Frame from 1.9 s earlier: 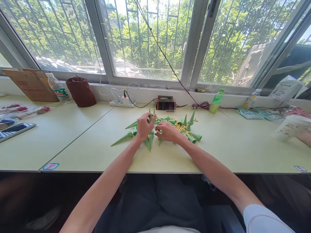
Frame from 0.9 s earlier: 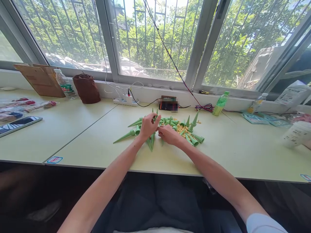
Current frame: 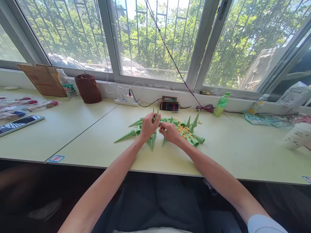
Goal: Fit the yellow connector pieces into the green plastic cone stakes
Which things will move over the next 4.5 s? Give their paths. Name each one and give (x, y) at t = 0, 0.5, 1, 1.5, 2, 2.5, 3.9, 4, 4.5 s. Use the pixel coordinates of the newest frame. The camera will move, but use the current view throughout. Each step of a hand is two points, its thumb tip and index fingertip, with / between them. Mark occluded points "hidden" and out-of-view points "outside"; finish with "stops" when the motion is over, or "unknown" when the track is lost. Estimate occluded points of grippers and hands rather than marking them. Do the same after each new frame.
green plastic cone stake: (154, 118) (154, 118) (157, 124) (157, 126) (157, 125) (160, 126) (165, 127) stops
yellow connector piece: hidden hidden hidden hidden (160, 125) (164, 120) stops
left hand: (160, 115)/(159, 117) (160, 114)/(159, 117) (155, 111)/(156, 116) (156, 112)/(157, 119) (156, 112)/(157, 120) (160, 114)/(159, 122) (165, 117)/(164, 120) stops
right hand: (161, 130)/(158, 129) (161, 131)/(160, 131) (163, 133)/(159, 134) (161, 134)/(158, 134) (161, 128)/(158, 129) (166, 119)/(163, 120) (167, 119)/(167, 120) stops

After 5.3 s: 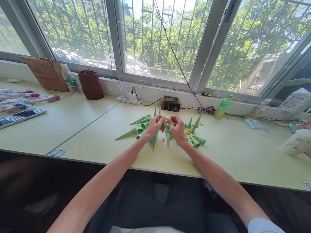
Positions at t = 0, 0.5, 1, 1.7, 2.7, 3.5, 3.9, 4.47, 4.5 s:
green plastic cone stake: (166, 126) (166, 126) (165, 128) (163, 128) (159, 121) (163, 118) stops
left hand: (168, 116)/(166, 120) (168, 117)/(165, 120) (167, 118)/(165, 119) (166, 116)/(165, 119) (165, 116)/(164, 119) (162, 113)/(160, 125) (163, 114)/(161, 123) (163, 113)/(164, 119) (162, 113)/(164, 118)
right hand: (169, 118)/(169, 120) (169, 118)/(169, 120) (167, 119)/(169, 123) (166, 120)/(167, 120) (162, 121)/(165, 129) (164, 121)/(164, 127) (165, 119)/(166, 126) (169, 117)/(169, 125) (169, 118)/(169, 125)

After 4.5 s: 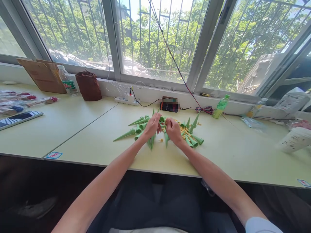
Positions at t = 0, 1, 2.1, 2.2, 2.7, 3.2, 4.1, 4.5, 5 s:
left hand: (160, 114)/(162, 119) (165, 120)/(165, 118) (167, 119)/(162, 122) (167, 120)/(163, 121) (165, 120)/(167, 116) (160, 112)/(162, 127) (166, 118)/(165, 123) (165, 120)/(168, 121) (164, 122)/(169, 117)

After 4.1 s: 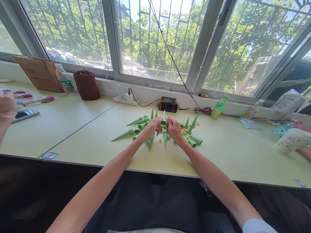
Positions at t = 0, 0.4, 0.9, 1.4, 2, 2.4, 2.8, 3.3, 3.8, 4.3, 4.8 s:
left hand: (165, 118)/(164, 123) (164, 120)/(167, 121) (163, 122)/(169, 118) (163, 125)/(167, 118) (161, 115)/(159, 123) (164, 116)/(161, 121) (165, 118)/(163, 118) (165, 121)/(164, 116) (165, 120)/(164, 117) (165, 122)/(165, 117) (161, 113)/(161, 122)

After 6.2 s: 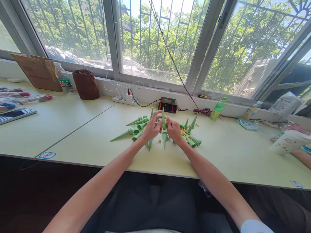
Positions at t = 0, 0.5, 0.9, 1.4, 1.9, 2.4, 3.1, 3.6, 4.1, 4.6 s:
left hand: (164, 120)/(164, 113) (166, 121)/(165, 120) (166, 123)/(166, 121) (163, 118)/(162, 119) (165, 118)/(163, 120) (168, 123)/(164, 117) (165, 125)/(165, 117) (163, 124)/(164, 117) (163, 124)/(163, 116) (161, 116)/(163, 120)

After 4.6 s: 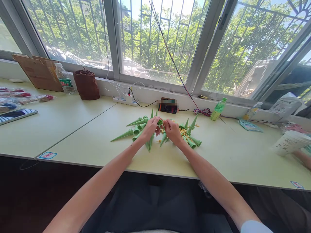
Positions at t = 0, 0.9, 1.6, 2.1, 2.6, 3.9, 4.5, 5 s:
green plastic cone stake: (160, 122) (163, 118) (165, 118) (163, 121) stops
left hand: (162, 116)/(163, 121) (167, 125)/(163, 114) (162, 117)/(162, 117) (164, 118)/(162, 121) (167, 120)/(165, 117) (166, 126)/(166, 118) (166, 126)/(165, 118) (166, 123)/(165, 118)
right hand: (165, 121)/(166, 128) (167, 118)/(164, 124) (170, 117)/(169, 125) (167, 119)/(167, 126) (169, 118)/(168, 127) (170, 116)/(171, 127) (169, 116)/(170, 127) (167, 118)/(168, 128)

